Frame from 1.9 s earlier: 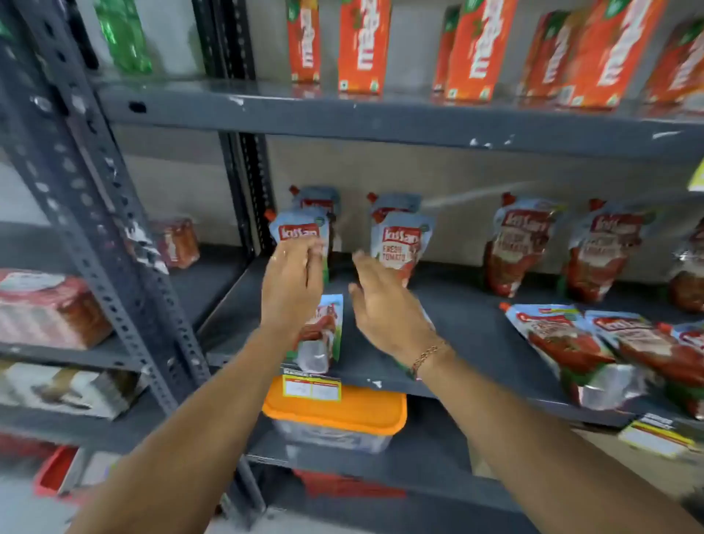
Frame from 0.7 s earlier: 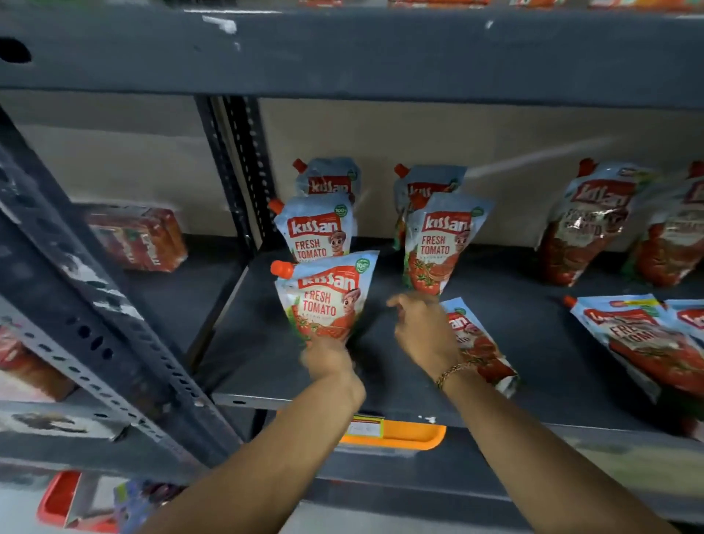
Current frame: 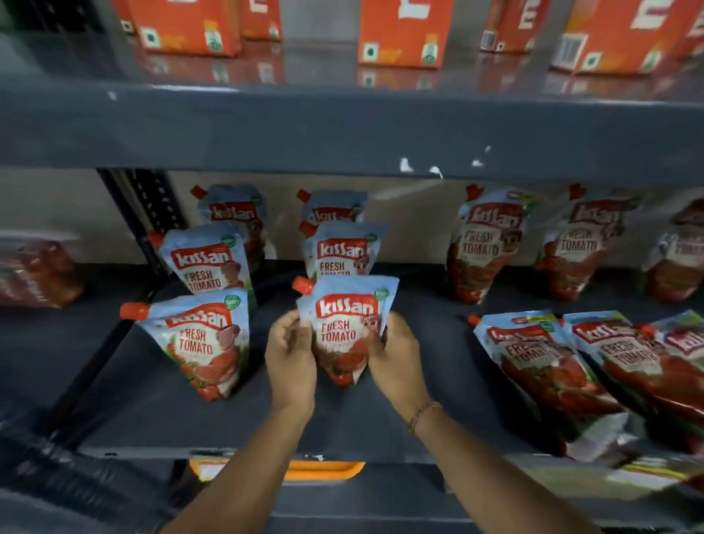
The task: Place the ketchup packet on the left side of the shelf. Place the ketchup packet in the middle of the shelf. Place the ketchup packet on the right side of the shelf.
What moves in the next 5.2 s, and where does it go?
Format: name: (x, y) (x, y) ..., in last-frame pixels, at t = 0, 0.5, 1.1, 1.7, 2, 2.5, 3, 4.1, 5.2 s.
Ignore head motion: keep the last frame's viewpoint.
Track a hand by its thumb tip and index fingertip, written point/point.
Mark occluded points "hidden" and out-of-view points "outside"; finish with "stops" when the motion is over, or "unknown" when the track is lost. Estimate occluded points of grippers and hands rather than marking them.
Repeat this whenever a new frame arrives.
large Kissan ketchup pouch: (548, 378) (533, 382) (540, 316) (537, 324) stops
large Kissan ketchup pouch: (638, 370) (638, 370) (638, 370) (632, 378) (636, 377) (648, 322) (669, 314) stops
large Kissan ketchup pouch: (682, 344) (682, 344) (682, 344) (682, 344) (682, 344) (682, 344) outside outside outside
left hand: (302, 320)/(299, 311) (454, 360)/(466, 361) (502, 320)/(505, 307) (598, 374)/(584, 372) (647, 372)/(619, 372) (631, 333)/(608, 316) (676, 376)/outside outside outside
right hand: (366, 327)/(368, 316) (530, 331)/(532, 322) (580, 307)/(573, 300) (675, 353)/(673, 346) (692, 362)/(682, 367) (686, 331)/(687, 335) outside/(698, 328) outside outside

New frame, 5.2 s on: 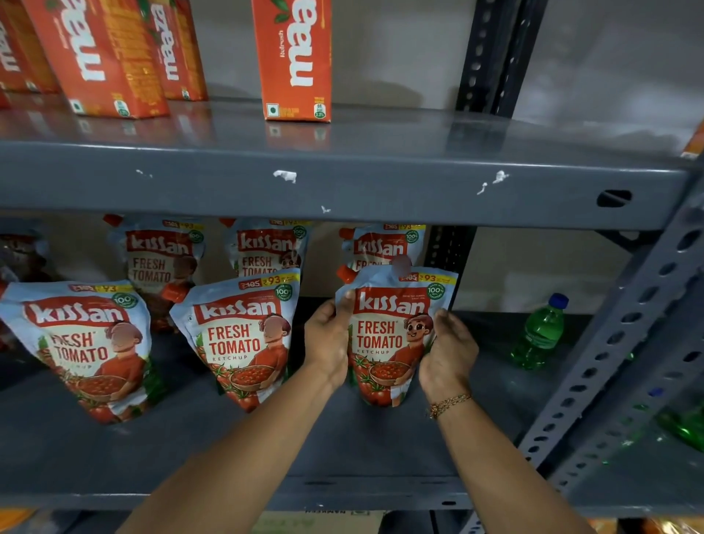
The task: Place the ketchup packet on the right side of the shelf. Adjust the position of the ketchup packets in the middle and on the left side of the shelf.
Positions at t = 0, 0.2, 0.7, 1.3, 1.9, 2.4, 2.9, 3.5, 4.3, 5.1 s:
large Kissan ketchup pouch: (86, 349) (86, 349) (86, 349) (86, 349) (86, 349) (86, 349) (86, 349) (80, 347) (86, 342) (103, 338)
large Kissan ketchup pouch: (242, 338) (242, 338) (242, 338) (252, 338) (258, 336) (261, 337) (276, 340) stops
large Kissan ketchup pouch: (391, 334) (392, 337) (404, 344) stops
left hand: (353, 292)/(361, 302) (354, 295)/(363, 304) (259, 343)/(271, 358) (209, 296)/(223, 303) (214, 288)/(224, 296) (213, 289)/(224, 296) (73, 373)/(112, 386) (43, 301)/(71, 307) (48, 294)/(71, 302) outside
right hand: (435, 310)/(432, 305) (438, 310)/(434, 306) (345, 340)/(355, 323) (298, 312)/(285, 314) (302, 314)/(291, 315) (302, 315)/(291, 315) (203, 361)/(194, 373) (146, 338)/(122, 335) (147, 333)/(135, 331) outside

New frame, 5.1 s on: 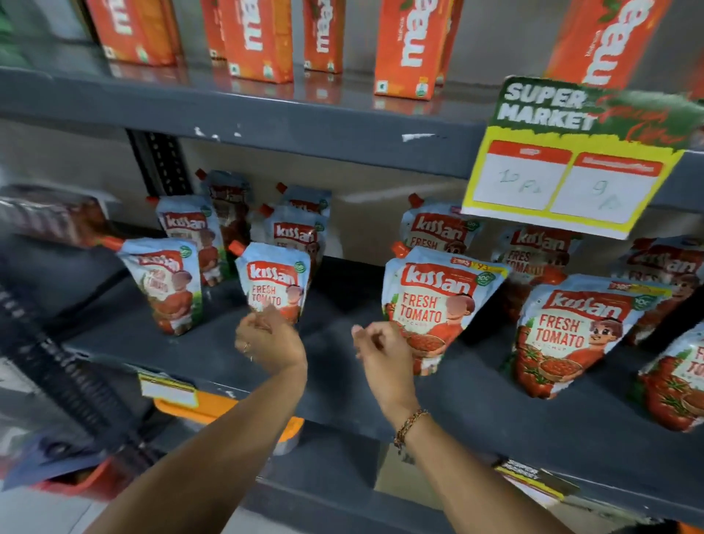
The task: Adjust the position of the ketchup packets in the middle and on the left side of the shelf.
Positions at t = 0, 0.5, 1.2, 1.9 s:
left hand: (264, 305)/(265, 313) (252, 278)/(254, 283) (157, 293)/(164, 307) (136, 249)/(151, 268)
right hand: (355, 327)/(363, 345) (295, 291)/(285, 295) (207, 291)/(208, 286) (199, 276)/(190, 278)

